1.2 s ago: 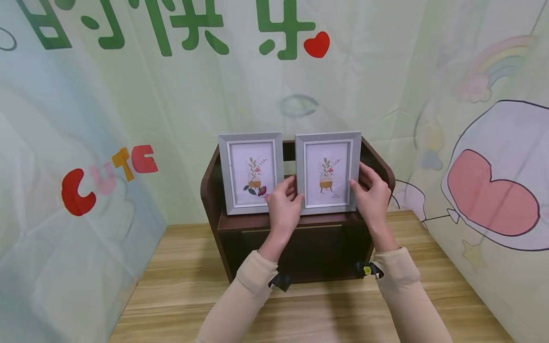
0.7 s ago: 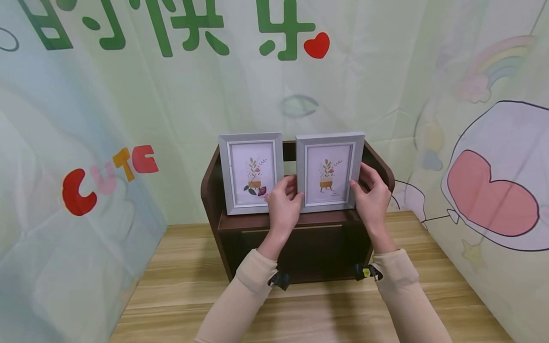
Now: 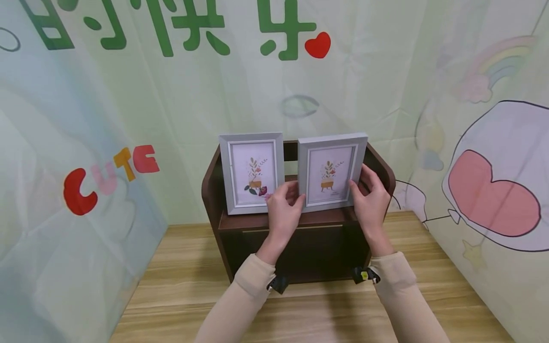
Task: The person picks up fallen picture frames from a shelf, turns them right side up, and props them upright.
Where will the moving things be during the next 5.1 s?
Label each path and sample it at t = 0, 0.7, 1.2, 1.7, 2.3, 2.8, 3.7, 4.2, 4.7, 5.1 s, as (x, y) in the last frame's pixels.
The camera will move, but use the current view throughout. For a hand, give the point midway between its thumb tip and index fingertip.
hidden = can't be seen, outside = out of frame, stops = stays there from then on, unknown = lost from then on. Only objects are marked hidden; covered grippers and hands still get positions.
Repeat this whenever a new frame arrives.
left hand: (293, 188) (294, 191) (296, 191) (300, 192) (303, 193) (305, 194) (314, 198) (317, 199) stops
right hand: (343, 171) (346, 168) (344, 161) (341, 149) (332, 138) (322, 143) (319, 150) stops

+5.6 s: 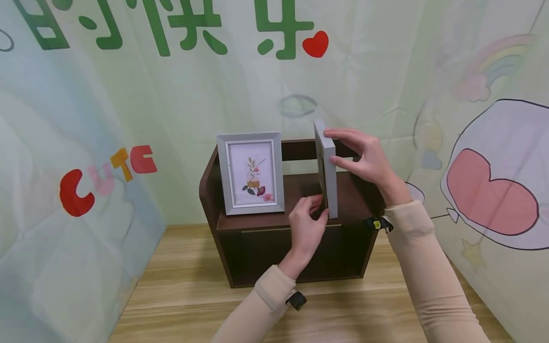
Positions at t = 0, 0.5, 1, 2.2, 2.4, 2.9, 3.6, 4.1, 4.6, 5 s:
left hand: (316, 203) (316, 203) (315, 202) (308, 201) (305, 200) (297, 200) (288, 199) (285, 199) stops
right hand: (318, 149) (319, 149) (317, 149) (316, 149) (317, 149) (312, 149) (303, 151) (300, 152) stops

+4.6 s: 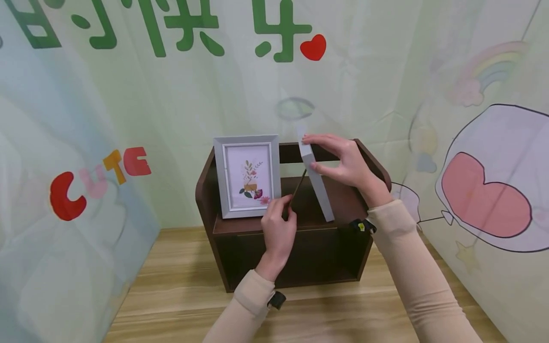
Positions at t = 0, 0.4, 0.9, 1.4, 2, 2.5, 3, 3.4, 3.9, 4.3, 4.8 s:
left hand: (282, 201) (281, 200) (281, 201) (295, 192) (309, 188) (307, 187) (298, 185) (293, 183) (290, 182) (288, 178) (288, 177)
right hand: (298, 155) (296, 155) (296, 154) (311, 143) (305, 158) (308, 159) (317, 160) (324, 163) (332, 166) (335, 170) (338, 173)

